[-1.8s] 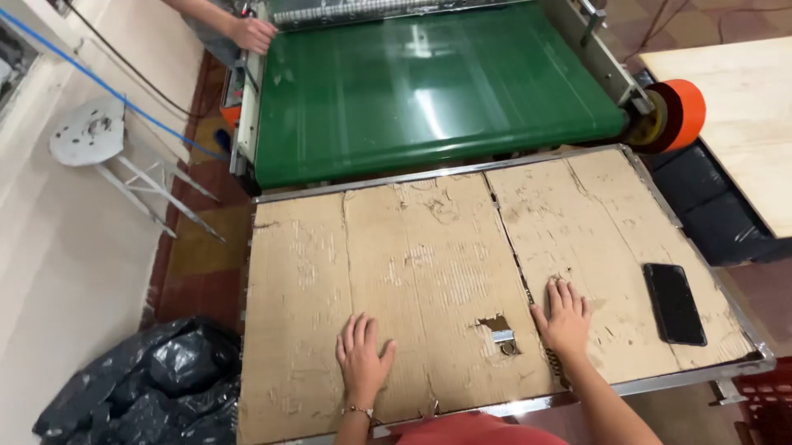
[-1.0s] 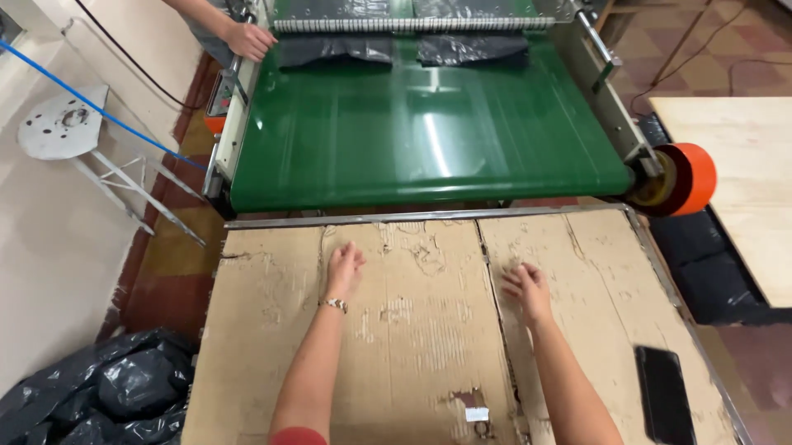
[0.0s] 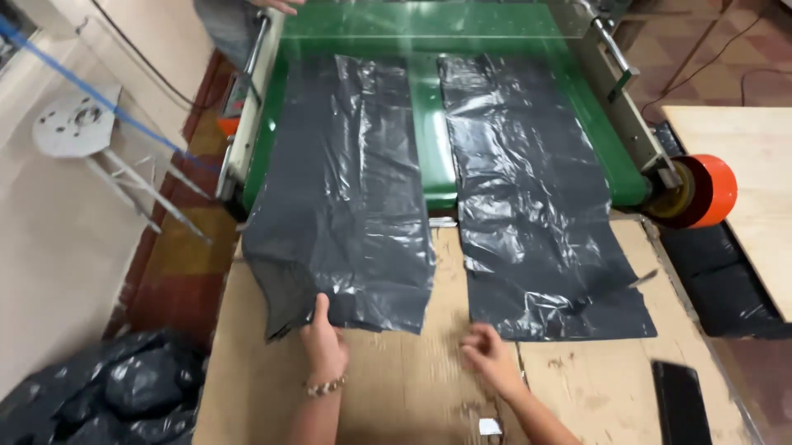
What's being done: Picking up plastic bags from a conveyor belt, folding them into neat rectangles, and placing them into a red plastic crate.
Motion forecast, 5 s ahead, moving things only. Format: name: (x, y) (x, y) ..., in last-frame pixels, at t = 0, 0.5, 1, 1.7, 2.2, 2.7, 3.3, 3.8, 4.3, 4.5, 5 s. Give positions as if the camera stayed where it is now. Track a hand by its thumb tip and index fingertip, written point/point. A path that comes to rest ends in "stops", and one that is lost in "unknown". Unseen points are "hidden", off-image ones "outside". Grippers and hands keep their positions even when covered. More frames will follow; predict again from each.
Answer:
black plastic bag stack: (344, 198) outside (333, 336) (334, 342) (350, 333) (345, 387) (352, 413) (368, 405) (381, 406) (360, 419) (309, 415)
black plastic bag stack: (532, 198) (532, 198) (532, 198) (532, 198) (532, 198) (532, 198) (532, 198) (532, 198) (532, 198) (532, 198) (546, 233)
left hand: (321, 298)/(326, 324) outside (270, 394)/(243, 391) (307, 414)/(282, 395) (371, 361)/(358, 338) (255, 326)/(267, 330) (371, 390)/(356, 352) outside (307, 417)/(304, 401) (294, 404)/(284, 410) (484, 306)/(463, 297)
right hand: (468, 341)/(475, 321) outside (425, 307)/(434, 299) (453, 361)/(460, 338) (396, 261)/(408, 229) (426, 411)/(418, 405) (354, 416)/(359, 364) outside outside outside/(436, 442) (612, 284)/(642, 281)

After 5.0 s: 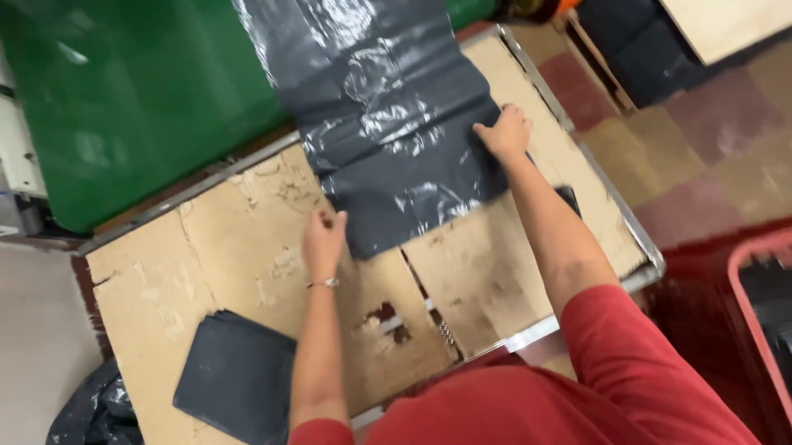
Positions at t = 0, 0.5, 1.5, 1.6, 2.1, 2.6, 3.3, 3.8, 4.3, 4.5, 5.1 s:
black plastic bag stack: (377, 105) (376, 82) (414, 299) (399, 236) (391, 208) (393, 205) (387, 208) (394, 214) (394, 213) (391, 216) (397, 260)
left hand: (339, 216)/(321, 214) (346, 179)/(339, 182) (224, 428)/(250, 385) (203, 303)/(224, 271) (348, 314)/(323, 327) (372, 349)/(356, 352) (327, 306)/(325, 324) (298, 224)/(275, 213) (291, 176)/(268, 153) (356, 214)/(345, 200) (264, 234)/(296, 231)
right hand: (473, 127)/(504, 108) (462, 118)/(465, 108) (567, 256)/(554, 249) (508, 174)/(501, 175) (455, 181)/(460, 155) (478, 269)/(493, 235) (453, 234)/(459, 191) (414, 144)/(408, 118) (412, 123)/(410, 82) (411, 127)/(415, 89) (466, 274)/(457, 265)

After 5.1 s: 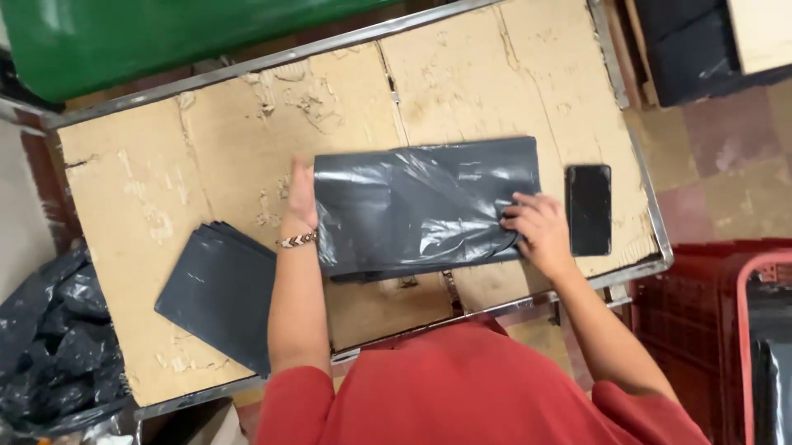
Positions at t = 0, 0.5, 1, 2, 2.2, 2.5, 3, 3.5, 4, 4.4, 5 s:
black plastic bag stack: (424, 206) (437, 216) (445, 229) (505, 252) (382, 259) (229, 290) (239, 324) (612, 429) outside outside hidden
left hand: (301, 147)/(334, 152) (429, 222)/(415, 180) (420, 306)/(412, 299) (461, 258)/(451, 258) (312, 294)/(293, 271) (193, 258)/(168, 249) (233, 285)/(226, 254) (563, 429)/(554, 356) outside outside (451, 384)/(454, 365)
right hand: (511, 234)/(504, 223) (414, 220)/(424, 172) (427, 299)/(421, 269) (535, 262)/(548, 234) (445, 255)/(449, 225) (278, 304)/(282, 293) (263, 341)/(284, 263) outside outside outside (624, 393)/(643, 374)

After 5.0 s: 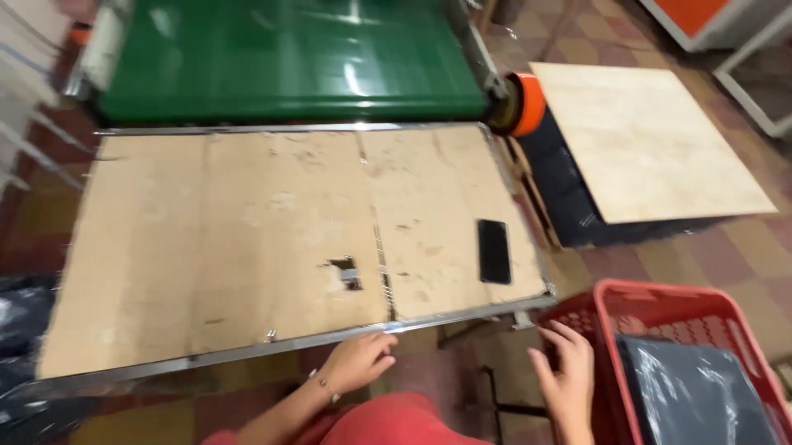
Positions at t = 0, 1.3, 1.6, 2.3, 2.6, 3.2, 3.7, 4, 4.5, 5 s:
black plastic bag stack: hidden hidden hidden outside outside (164, 110) (192, 176) (196, 168) (194, 172) (199, 209)
black plastic bag stack: hidden hidden hidden outside outside (375, 133) (415, 162) stops
left hand: (394, 360)/(398, 347) (200, 251)/(201, 252) (200, 249)/(200, 250) (222, 130)/(230, 140) (201, 122)/(221, 130) (203, 292)/(190, 263) (197, 259)/(197, 258) (208, 227)/(205, 227) (170, 202)/(199, 196) (119, 258)/(68, 240)
right hand: (533, 353)/(544, 332) (355, 253)/(381, 228) (355, 250)/(380, 226) (383, 131)/(378, 141) (388, 109)/(380, 127) (405, 245)/(405, 250) (245, 224)/(254, 212) (204, 181)/(195, 176) (221, 206)/(242, 206) (259, 265)/(268, 264)

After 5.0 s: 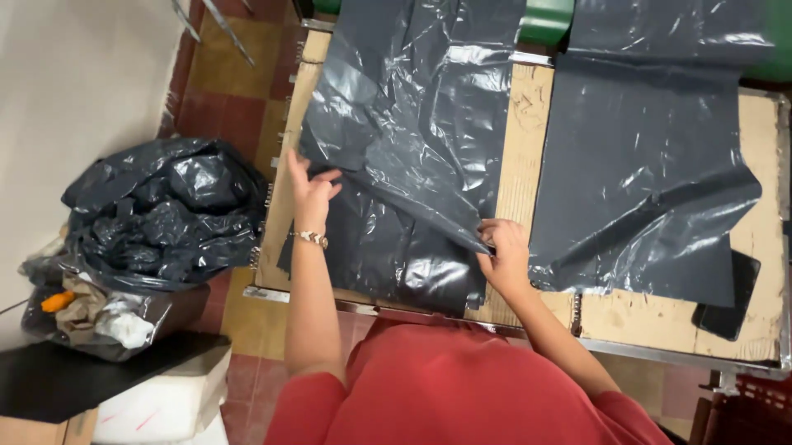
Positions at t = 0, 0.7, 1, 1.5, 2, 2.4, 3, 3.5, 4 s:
black plastic bag stack: (406, 142) (417, 128) (433, 79) (449, 22) (537, 77) stops
black plastic bag stack: (650, 136) (650, 136) (650, 136) (650, 136) (650, 136) (650, 136) (608, 159) (656, 162) (682, 222)
left hand: (331, 184)/(288, 152) (305, 182)/(298, 177) (417, 229)/(401, 182) (400, 217)/(406, 202) (424, 241)/(404, 201) (487, 316)/(487, 279) (591, 287)/(607, 250) (575, 316)/(607, 290) (772, 250)/(790, 241)
right hand: (473, 240)/(484, 242) (468, 273)/(472, 254) (471, 52)/(488, 25) outside (531, 163)/(529, 155) (713, 265)/(728, 262) (734, 193)/(774, 166) outside outside

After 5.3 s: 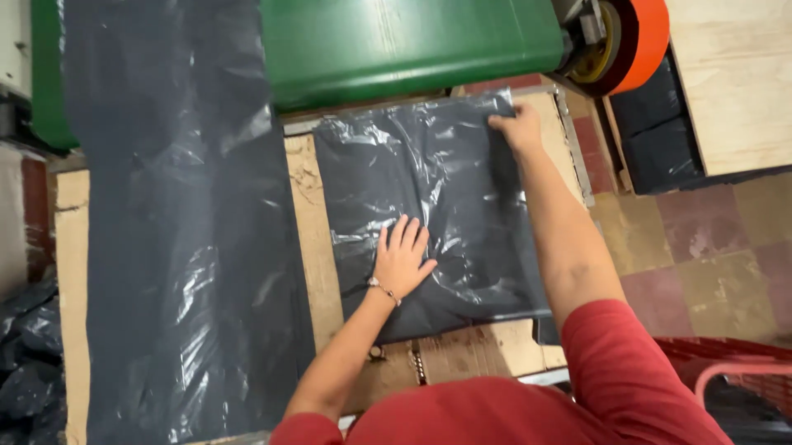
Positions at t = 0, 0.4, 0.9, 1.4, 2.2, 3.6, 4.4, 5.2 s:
black plastic bag stack: (186, 210) (186, 210) (186, 210) (186, 210) (186, 210) (156, 322) (146, 332) (90, 408)
black plastic bag stack: (433, 216) (441, 275) (451, 284) (445, 287) (462, 297) (462, 305) stops
left hand: (436, 262)/(426, 229) (319, 224)/(350, 217) (384, 258)/(352, 235) (399, 358)/(380, 312) (402, 292)/(391, 299) (239, 402)/(242, 393) (241, 441)/(230, 405) outside
right hand: (488, 123)/(501, 111) (542, 254)/(539, 253) (532, 279)/(517, 275) (450, 277)/(456, 242) (498, 329)/(481, 330) (284, 389)/(251, 368) (270, 386)/(256, 373) (317, 377)/(326, 373)

